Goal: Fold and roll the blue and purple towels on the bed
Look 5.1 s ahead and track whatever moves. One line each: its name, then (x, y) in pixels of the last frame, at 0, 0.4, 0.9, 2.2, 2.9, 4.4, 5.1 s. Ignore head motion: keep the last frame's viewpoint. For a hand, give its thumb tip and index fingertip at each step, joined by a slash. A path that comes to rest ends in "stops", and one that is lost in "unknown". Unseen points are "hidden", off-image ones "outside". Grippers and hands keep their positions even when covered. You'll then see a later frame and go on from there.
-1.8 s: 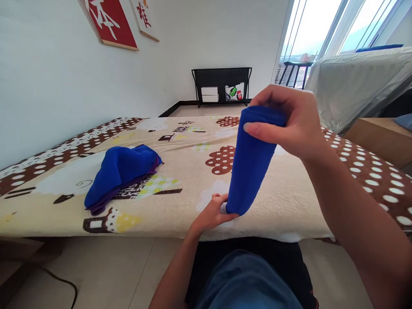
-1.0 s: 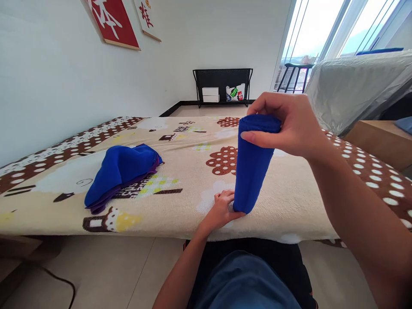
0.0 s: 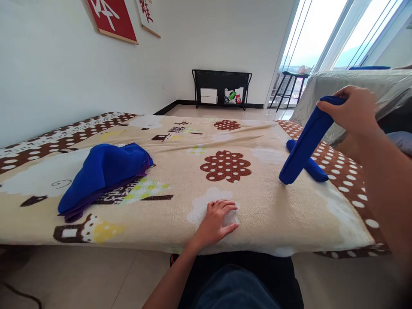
rolled blue towel: (306, 144) (297, 141) (294, 157) (306, 157) stops
blue towel: (104, 172) (104, 172) (104, 172) (148, 159) (206, 171) (243, 178) (245, 177)
purple towel bundle: (87, 205) (87, 205) (87, 205) (87, 205) (145, 161) (51, 190) (31, 194)
left hand: (239, 226)/(240, 212) (238, 227)/(240, 214) (190, 193)/(192, 190) (202, 152)/(200, 155) (179, 174)/(177, 169) (136, 176)/(133, 165) (160, 167)/(161, 167)
right hand: (316, 100)/(332, 100) (305, 145)/(311, 139) (304, 175)/(307, 173) (247, 182)/(242, 172) (269, 178)/(264, 176) (317, 179)/(314, 177) (334, 180)/(335, 175)

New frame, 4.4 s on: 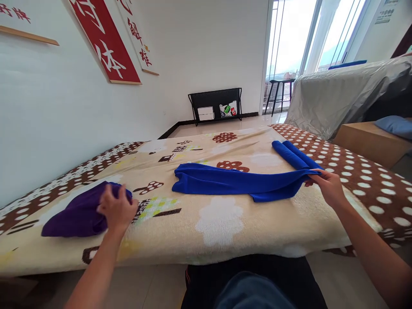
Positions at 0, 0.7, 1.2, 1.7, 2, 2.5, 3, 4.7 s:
blue towel: (241, 183) (241, 182) (229, 179) (227, 191) (229, 194) (223, 202) (227, 198) (226, 196)
left hand: (148, 195)/(145, 185) (168, 184)/(168, 184) (128, 176)/(121, 177) (128, 173)/(123, 173) unknown
right hand: (308, 174)/(307, 173) (320, 172)/(321, 167) (329, 167)/(338, 162) (332, 166)/(336, 169) (325, 176)/(323, 176) (331, 186)/(332, 187) (294, 165)/(300, 165) (305, 178)/(311, 185)

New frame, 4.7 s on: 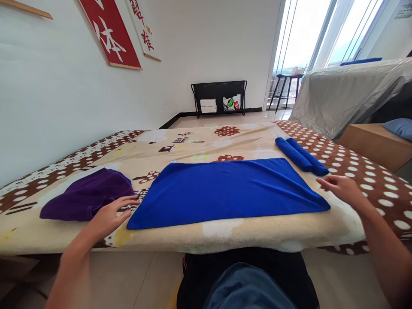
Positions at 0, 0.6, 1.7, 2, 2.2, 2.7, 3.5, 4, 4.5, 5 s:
left hand: (135, 209)/(134, 202) (222, 175)/(221, 167) (172, 167)/(169, 167) (162, 166)/(158, 167) (176, 164)/(172, 157) (224, 169)/(222, 163) (177, 179)/(176, 173) (156, 216)/(150, 204) (225, 190)/(226, 175) (220, 202)/(215, 189)
right hand: (309, 176)/(314, 183) (236, 173)/(235, 167) (237, 167)/(237, 162) (272, 163)/(273, 159) (267, 161)/(270, 158) (236, 167)/(236, 161) (275, 173)/(274, 166) (314, 204)/(309, 190) (237, 194)/(231, 182) (245, 199)/(247, 186)

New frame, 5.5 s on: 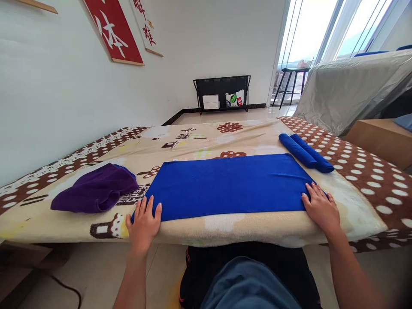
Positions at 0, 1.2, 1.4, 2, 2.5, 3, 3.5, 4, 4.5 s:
left hand: (159, 206)/(153, 196) (231, 172)/(228, 165) (229, 171)/(226, 164) (202, 170)/(198, 164) (176, 173)/(171, 168) (231, 166)/(229, 160) (187, 165)/(183, 161) (174, 166)/(167, 164) (172, 169)/(165, 166)
right hand: (305, 195)/(307, 185) (234, 172)/(233, 165) (239, 170)/(238, 164) (271, 166)/(271, 161) (288, 166)/(288, 161) (228, 170)/(228, 164) (275, 160)/(275, 155) (281, 160)/(286, 156) (287, 165)/(289, 161)

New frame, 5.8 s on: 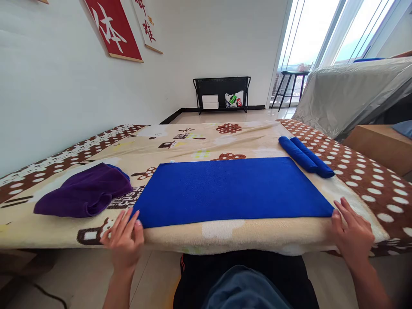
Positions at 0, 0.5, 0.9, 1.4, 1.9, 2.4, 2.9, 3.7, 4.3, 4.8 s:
blue towel: (229, 189) (229, 189) (229, 189) (229, 189) (226, 187) (232, 179) (243, 158) (232, 124) (224, 119) (223, 120)
left hand: (142, 225)/(143, 209) (231, 172)/(232, 164) (227, 159)/(228, 159) (229, 160)/(227, 157) (229, 156)/(226, 155) (228, 141)/(227, 144) (204, 98)/(198, 102) (177, 72)/(172, 70) (170, 71)/(163, 70) (168, 69)/(161, 69)
right hand: (336, 215)/(334, 200) (227, 223)/(221, 208) (237, 232)/(227, 224) (234, 217)/(226, 206) (234, 215)/(230, 209) (245, 210)/(239, 202) (318, 114)/(315, 109) (290, 66)/(292, 62) (278, 61)/(280, 61) (275, 60)/(278, 61)

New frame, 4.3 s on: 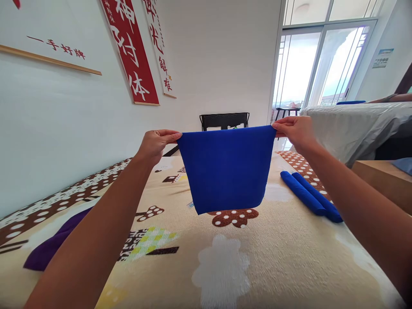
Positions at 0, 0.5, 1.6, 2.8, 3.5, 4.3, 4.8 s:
blue towel: (227, 170) (227, 169) (229, 177) (238, 230) (239, 236) stops
left hand: (184, 135)/(178, 133) (183, 133)/(177, 131) (188, 143)/(182, 143) (192, 272)/(193, 278) (189, 283)/(193, 289) (234, 201)/(234, 193) unknown
right hand: (271, 125)/(273, 125) (268, 123)/(271, 123) (270, 131)/(270, 133) (294, 260)/(299, 272) (300, 273)/(304, 286) (233, 199)/(231, 193) (251, 197)/(251, 190)

